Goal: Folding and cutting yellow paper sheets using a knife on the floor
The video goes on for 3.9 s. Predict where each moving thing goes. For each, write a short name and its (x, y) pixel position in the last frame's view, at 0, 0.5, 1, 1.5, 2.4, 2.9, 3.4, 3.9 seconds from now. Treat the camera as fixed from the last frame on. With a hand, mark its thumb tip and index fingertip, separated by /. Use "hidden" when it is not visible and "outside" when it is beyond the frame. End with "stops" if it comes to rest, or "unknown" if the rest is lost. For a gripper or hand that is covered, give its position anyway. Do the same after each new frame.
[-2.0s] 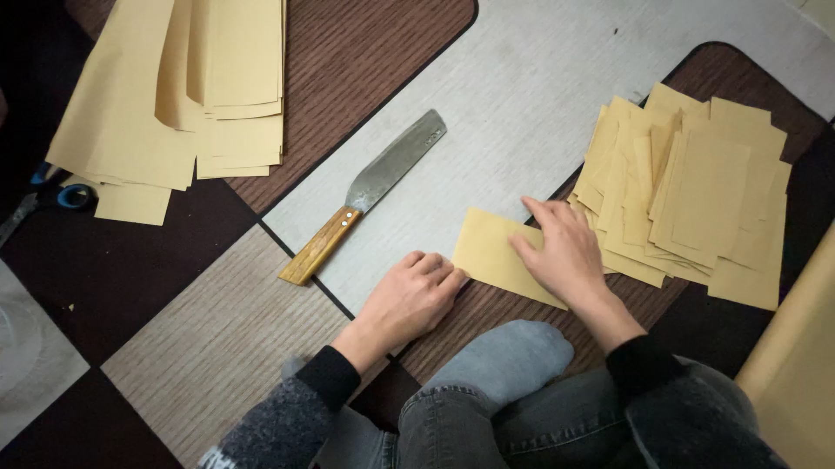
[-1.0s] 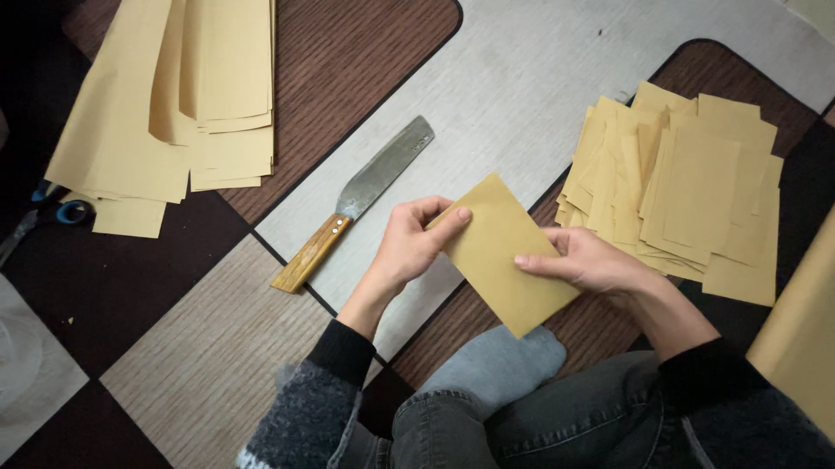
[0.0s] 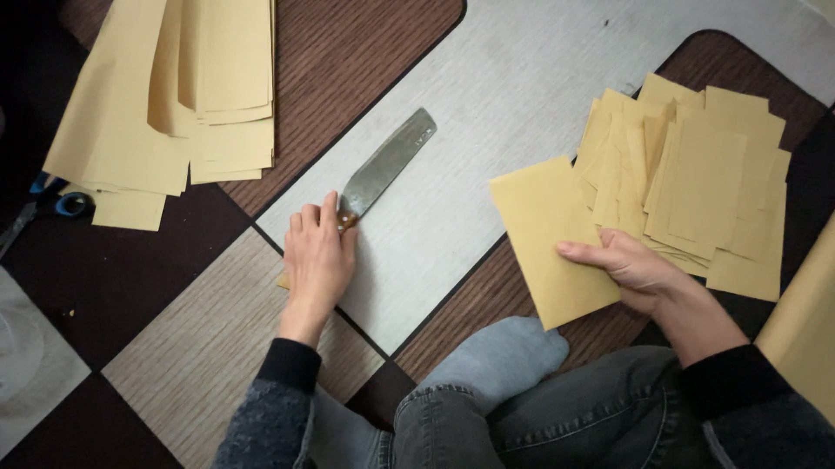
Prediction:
wooden-handled knife: (359, 195) (403, 220) (408, 232) (412, 232) (418, 229) (474, 230) (469, 221) (445, 229)
small folded yellow paper: (555, 242) (588, 230) (591, 232) (589, 235) (583, 237) (557, 242) (569, 245) (601, 244)
left hand: (354, 234)/(333, 194) (398, 249)/(371, 232) (398, 261)/(373, 238) (402, 262)/(375, 238) (408, 259)/(382, 235) (457, 258)/(444, 228) (456, 249)/(437, 220) (430, 256)/(410, 232)
right hand: (570, 248)/(565, 253) (599, 239)/(583, 242) (602, 241)/(588, 242) (600, 244)/(585, 248) (594, 244)/(585, 246) (567, 253)/(570, 258) (578, 257)/(576, 260) (609, 256)/(607, 260)

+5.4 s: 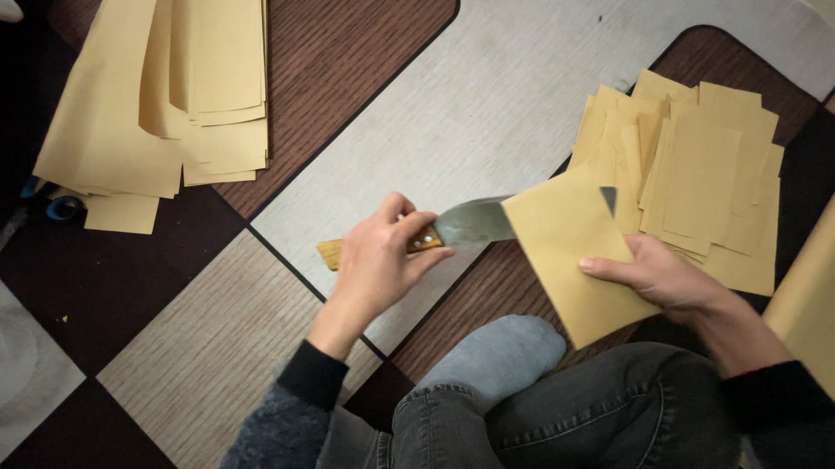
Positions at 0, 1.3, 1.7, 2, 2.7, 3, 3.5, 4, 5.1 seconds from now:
wooden-handled knife: (467, 224) (443, 221) (492, 222) (472, 221) (486, 221) (465, 222) (488, 228) (471, 223) (404, 242)
small folded yellow paper: (582, 257) (611, 252) (564, 264) (593, 263) (562, 270) (590, 269) (569, 281) (581, 283) (689, 217)
left hand: (450, 250)/(433, 220) (427, 248)/(409, 218) (476, 250)/(463, 220) (453, 249)/(438, 217) (473, 255)/(461, 222) (447, 250)/(432, 216) (472, 259)/(459, 225) (453, 250)/(438, 217) (395, 266)/(378, 238)
right hand: (591, 269)/(586, 269) (619, 264)/(614, 264) (573, 276)/(573, 280) (604, 274)/(600, 268) (571, 284)/(567, 280) (601, 282)/(600, 277) (580, 292)/(580, 291) (590, 294)/(585, 291) (706, 223)/(705, 236)

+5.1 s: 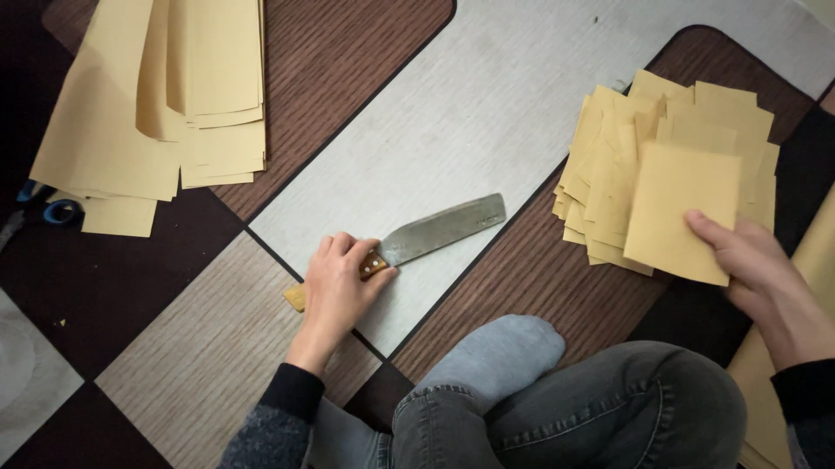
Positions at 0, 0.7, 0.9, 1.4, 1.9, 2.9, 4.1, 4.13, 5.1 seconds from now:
small folded yellow paper: (684, 212) (687, 193) (687, 183) stops
long yellow paper strip: hidden hidden hidden (235, 42) (260, 54) (443, 123) (318, 135) (311, 139) (457, 211)
left hand: (393, 270)/(375, 242) (396, 218)/(382, 199) (345, 172)/(330, 142) (285, 136)/(254, 97) (315, 153)/(311, 148) (550, 246)/(561, 250) (164, 65)/(166, 36) (175, 61)/(178, 38) (501, 255)/(503, 224)
right hand: (700, 218)/(700, 231) (722, 188)/(758, 178) (698, 182)/(762, 151) (518, 198)/(524, 159) (503, 207)/(496, 181) (660, 222)/(642, 218) (637, 225)/(631, 224) (628, 225)/(619, 225) (572, 235)/(561, 228)

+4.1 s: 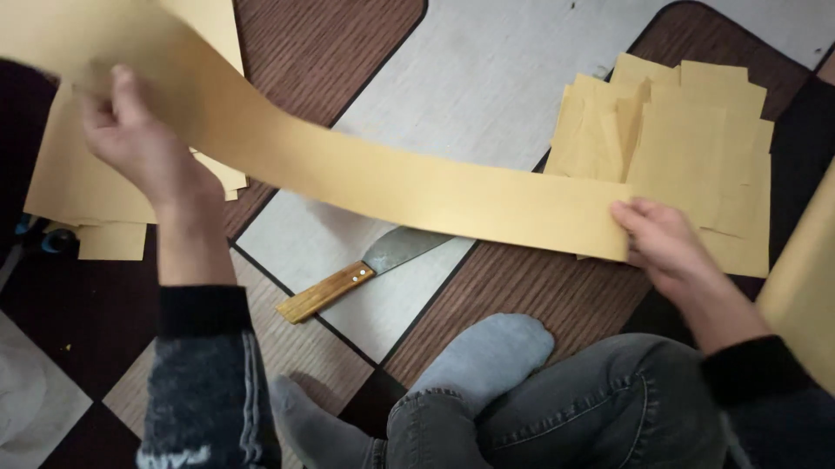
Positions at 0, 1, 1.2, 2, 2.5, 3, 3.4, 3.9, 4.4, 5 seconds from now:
wooden-handled knife: (386, 254) (386, 254) (386, 254) (386, 254) (386, 254) (386, 254) (386, 254) (356, 260) (293, 202) (293, 202)
long yellow paper strip: (280, 147) (443, 208) (443, 208) (444, 210) (444, 209) (443, 209) (460, 212) (476, 214) (489, 217) (491, 224)
left hand: (127, 78)/(131, 53) (488, 252)/(489, 220) (486, 248)/(488, 216) (490, 251)/(490, 217) (490, 250)/(489, 216) (489, 250)/(489, 217) (428, 260)/(437, 228) (336, 287)/(326, 267) (360, 229)/(341, 197) (422, 238)/(412, 189)
right hand: (618, 212)/(610, 213) (562, 225)/(552, 218) (579, 204)/(555, 221) (558, 229)/(557, 236) (560, 230)/(560, 235) (559, 230)/(559, 235) (581, 228)/(582, 230) (595, 224)/(597, 228) (611, 233)/(605, 238) (609, 238)/(606, 243)

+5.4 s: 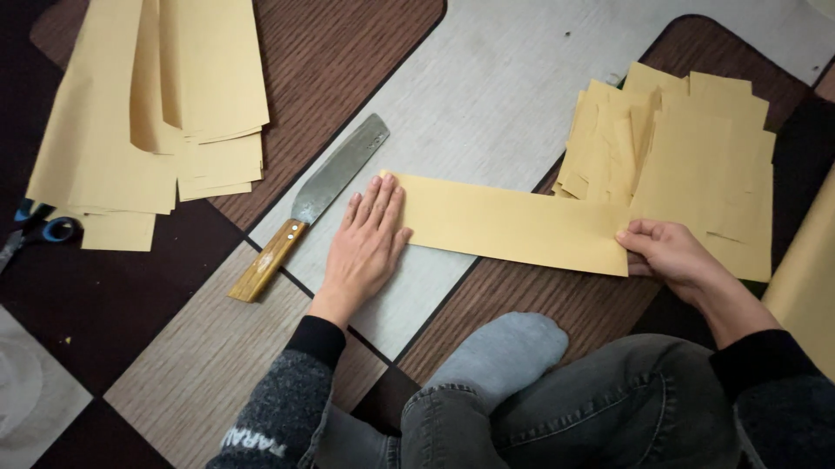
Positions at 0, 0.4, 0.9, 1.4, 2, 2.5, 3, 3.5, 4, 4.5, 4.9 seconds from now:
long yellow paper strip: (504, 225) (519, 229) (523, 227) (518, 226) (513, 227) (516, 219) (515, 214) (513, 218) stops
left hand: (411, 229)/(396, 183) (412, 235)/(402, 191) (407, 232)/(403, 190) (412, 231)/(406, 189) (409, 232)/(407, 193) (407, 251)/(405, 210) (405, 257)/(401, 212) (406, 258)/(400, 213) (405, 261)/(399, 215) (388, 210)/(392, 203) (385, 230)/(395, 220)
right hand: (623, 240)/(619, 246) (637, 242)/(633, 247) (638, 240)/(632, 245) (617, 208)/(636, 223) (432, 224)/(409, 189) (431, 227)/(408, 198) (425, 221)/(401, 192) (423, 206)/(403, 173) stops

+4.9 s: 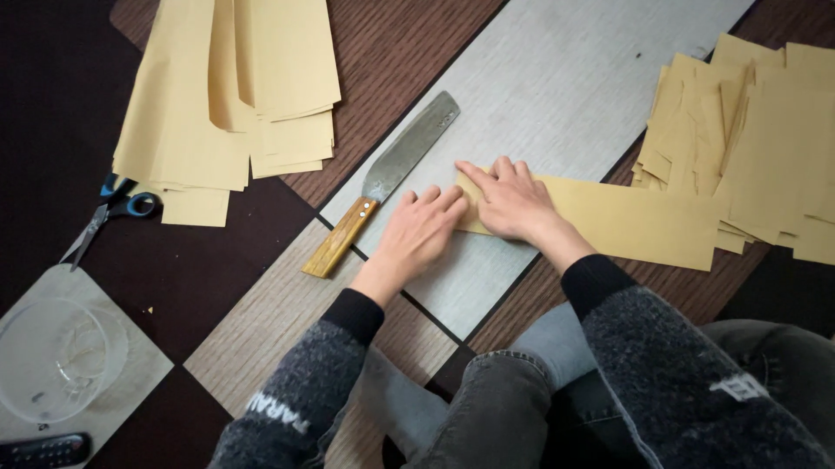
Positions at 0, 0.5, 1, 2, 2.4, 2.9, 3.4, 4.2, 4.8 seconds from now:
wooden-handled knife: (382, 181) (382, 181) (382, 181) (382, 181) (382, 181) (382, 181) (364, 181) (455, 174) (453, 179)
long yellow paper strip: (587, 218) (584, 215) (585, 218) (579, 249) (591, 250) (603, 249) (615, 231) (632, 218) (636, 213)
left hand: (448, 220)/(458, 211) (441, 252)/(454, 242) (436, 230)/(453, 220) (470, 219)/(453, 202) (492, 186)/(488, 188) (520, 172)/(513, 177) (365, 211)/(334, 179) (443, 212)/(416, 184) (437, 217)/(413, 187)
right hand: (485, 195)/(463, 167) (486, 195)/(463, 168) (486, 196)/(464, 170) (524, 229)/(532, 178) (562, 225)/(557, 210) (577, 218)/(576, 216) (611, 193)/(609, 196) (640, 172)/(628, 179) (650, 166)/(638, 173)

